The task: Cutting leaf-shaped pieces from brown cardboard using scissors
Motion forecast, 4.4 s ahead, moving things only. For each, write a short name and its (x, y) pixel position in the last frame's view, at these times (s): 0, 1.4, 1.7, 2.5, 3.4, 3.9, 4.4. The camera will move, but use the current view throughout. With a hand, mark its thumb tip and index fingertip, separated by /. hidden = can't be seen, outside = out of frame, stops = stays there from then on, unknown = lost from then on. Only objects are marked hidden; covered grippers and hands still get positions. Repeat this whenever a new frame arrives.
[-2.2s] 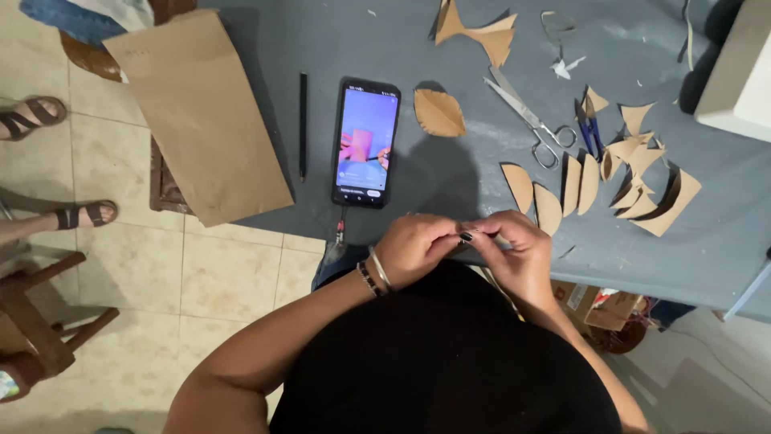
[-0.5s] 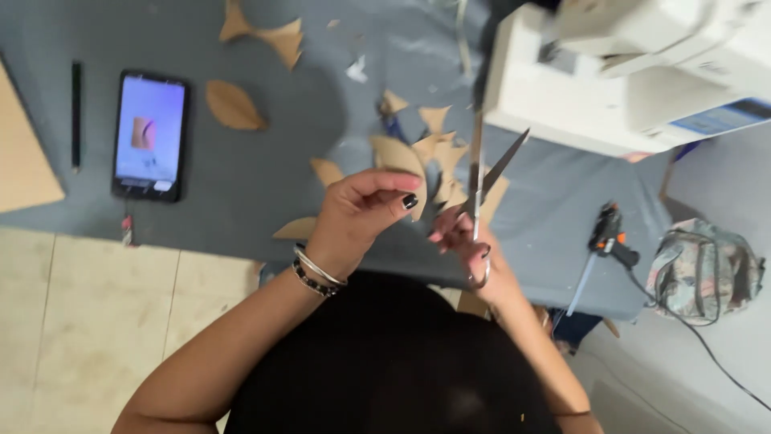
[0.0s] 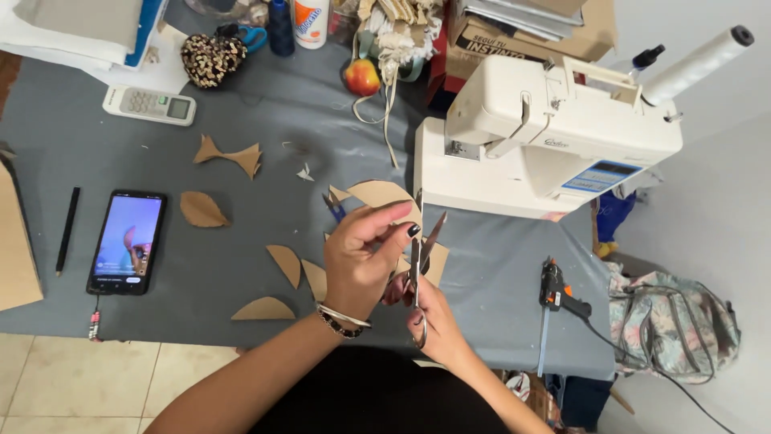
silver metal scissors: (418, 263) (439, 260) (444, 254) (438, 262) (435, 253) (468, 253) (467, 244)
folded brown cardboard half-leaf: (389, 205) (411, 218) (412, 219) (408, 217) (409, 216) (412, 228) (413, 248)
left hand: (408, 228)/(409, 207) (428, 237)/(430, 216) (426, 239)/(430, 218) (426, 239)/(430, 221) (424, 241)/(425, 220) (424, 255)/(426, 233) (408, 273)/(418, 256)
right hand: (419, 315)/(392, 300) (439, 306)/(414, 296) (427, 294)/(426, 305) (435, 310)/(422, 301) (421, 301)/(426, 302) (445, 289)/(434, 272) (440, 283)/(438, 279)

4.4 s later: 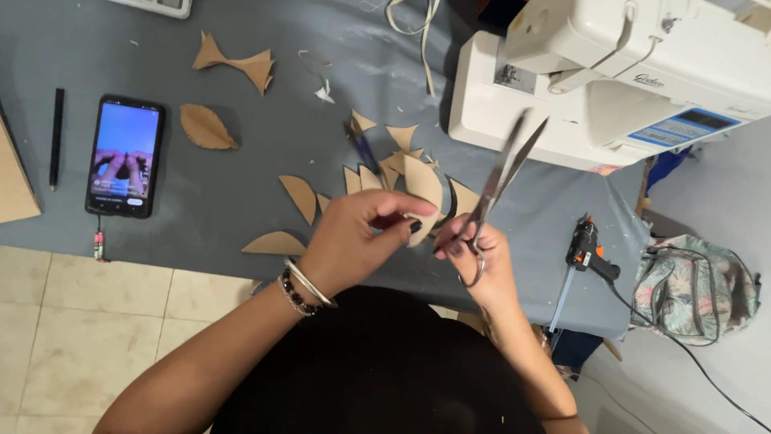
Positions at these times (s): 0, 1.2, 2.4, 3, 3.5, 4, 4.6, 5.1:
silver metal scissors: (487, 201) (427, 264) (426, 265) (426, 263) (427, 262) (417, 271) (423, 262) (424, 262)
left hand: (411, 224)/(427, 206) (420, 198)/(448, 186) (411, 198)/(443, 187) (412, 200)/(445, 188) (411, 200)/(445, 189) (403, 197)/(439, 182) (405, 203)/(441, 188) (407, 201)/(443, 188)
right hand: (446, 241)/(443, 237) (432, 316)/(421, 302) (431, 316)/(419, 301) (425, 306)/(427, 303) (421, 305)/(427, 307) (419, 319)/(412, 308) (427, 309)/(418, 305) (430, 312)/(420, 302)

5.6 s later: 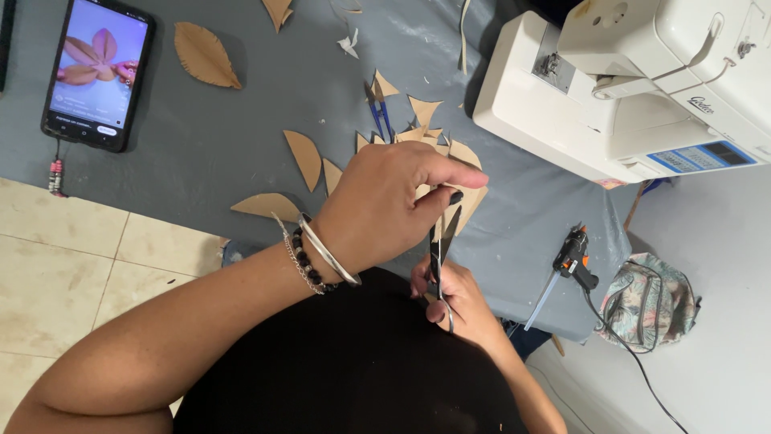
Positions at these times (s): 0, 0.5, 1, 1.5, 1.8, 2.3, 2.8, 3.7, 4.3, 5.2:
silver metal scissors: (437, 254) (436, 254) (438, 253) (437, 251) (439, 251) (437, 255) (436, 255) (436, 255) (436, 252) (451, 244)
folded brown cardboard half-leaf: (464, 176) (463, 176) (465, 175) (465, 177) (469, 177) (470, 180) (465, 181) (466, 183) (466, 180) (499, 190)
left hand: (442, 184)/(484, 182) (443, 185)/(484, 181) (445, 186)/(486, 181) (447, 187)/(487, 184) (448, 191)/(490, 186) (447, 193)/(491, 186) (443, 197)/(486, 190) (446, 194)/(488, 190) (445, 192)/(487, 189) (445, 194)/(488, 133)
right hand: (444, 308)/(422, 293) (442, 308)/(420, 292) (437, 303)/(423, 293) (432, 300)/(427, 296) (431, 298)/(428, 299) (437, 308)/(420, 293) (441, 310)/(417, 293) (443, 311)/(417, 291) (440, 300)/(421, 292) (443, 293)/(431, 290)

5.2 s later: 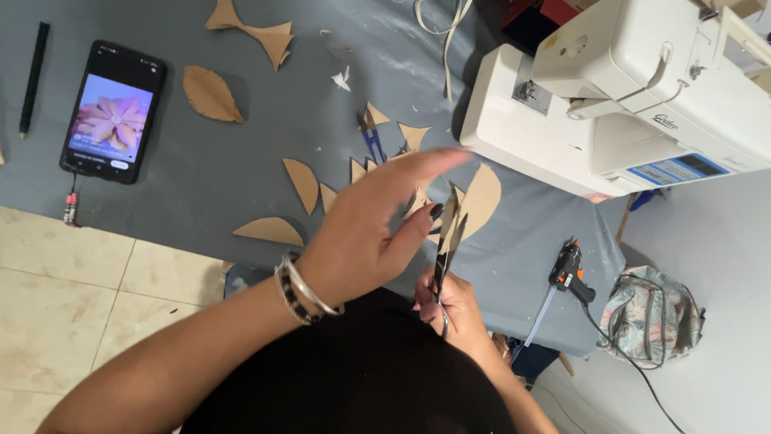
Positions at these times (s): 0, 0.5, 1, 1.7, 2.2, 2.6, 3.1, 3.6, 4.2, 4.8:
folded brown cardboard half-leaf: (475, 204) (480, 201) (463, 181) (472, 198) (471, 199) (476, 202) (470, 196) (475, 202) (471, 199) (469, 193)
left hand: (427, 209)/(462, 154) (439, 245)/(442, 240) (428, 231)/(430, 237) (433, 242)/(433, 245) (432, 239)/(433, 244) (435, 244)/(437, 241) (432, 238)/(430, 245) (433, 241)/(428, 251) (430, 237)/(424, 249) (427, 234)/(428, 242)
right hand: (435, 305)/(426, 305) (426, 308)/(420, 297) (434, 330)/(416, 301) (430, 315)/(415, 301) (421, 301)/(420, 301) (417, 308)/(413, 301) (428, 319)/(414, 299) (427, 316)/(412, 298) (418, 295)/(417, 298) (421, 317)/(408, 289)

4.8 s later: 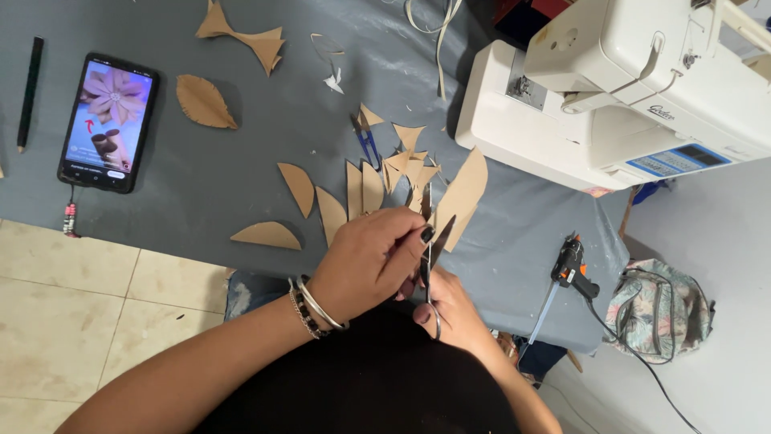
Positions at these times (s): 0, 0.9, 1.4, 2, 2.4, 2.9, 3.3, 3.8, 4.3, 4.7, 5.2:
silver metal scissors: (428, 258) (426, 252) (426, 252) (426, 258) (422, 254) (423, 253) (424, 250) (422, 252) (421, 250) (423, 249) (367, 247)
folded brown cardboard half-leaf: (461, 193) (461, 199) (458, 196) (444, 191) (455, 203) (455, 204) (459, 202) (449, 194) (453, 198) (456, 203) (381, 174)
left hand: (420, 235)/(422, 242) (421, 239)/(423, 248) (417, 234)/(419, 241) (409, 227)/(411, 231) (418, 238)/(422, 240) (413, 235)/(416, 243) (414, 234)/(417, 223) (413, 232)/(417, 234) (413, 233)/(417, 231) (414, 232)/(417, 230) (339, 213)/(342, 222)
right hand: (418, 318)/(405, 290) (420, 310)/(406, 295) (411, 291)/(411, 297) (418, 313)/(405, 293) (412, 309)/(406, 294) (412, 297)/(408, 298) (410, 296)/(405, 294) (413, 309)/(405, 290) (410, 302)/(404, 292) (404, 290)/(406, 295) (353, 292)/(356, 286)

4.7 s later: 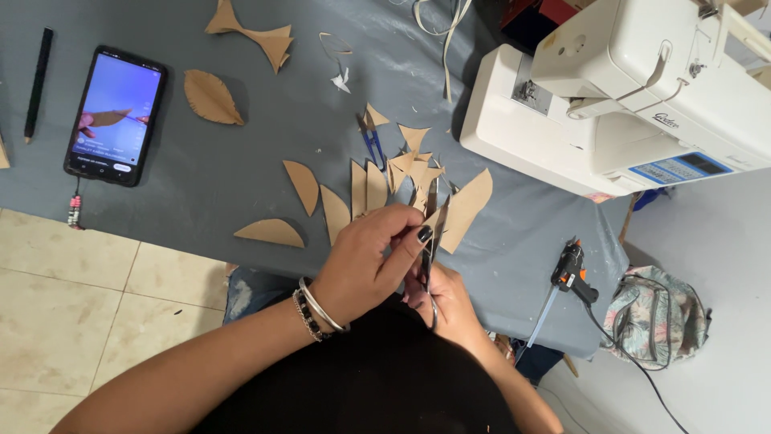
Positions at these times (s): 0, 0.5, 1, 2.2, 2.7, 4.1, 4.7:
silver metal scissors: (428, 250) (373, 247) (274, 233) (178, 224) (143, 223) (185, 215) (180, 218)
folded brown cardboard half-leaf: (463, 205) (391, 174) (281, 161) (147, 141) (135, 113) (130, 126) (146, 133)
left hand: (421, 233)/(423, 230) (349, 212)/(351, 221) (225, 206)/(232, 215) (87, 189)/(108, 181) (85, 170)/(105, 164) (78, 172)/(97, 165) (96, 175)/(113, 174)
right hand: (409, 290)/(410, 295) (359, 291)/(361, 285) (232, 297)/(264, 272) (110, 290)/(169, 249) (63, 294)/(157, 294) (131, 265)/(180, 273) (123, 283)/(181, 273)

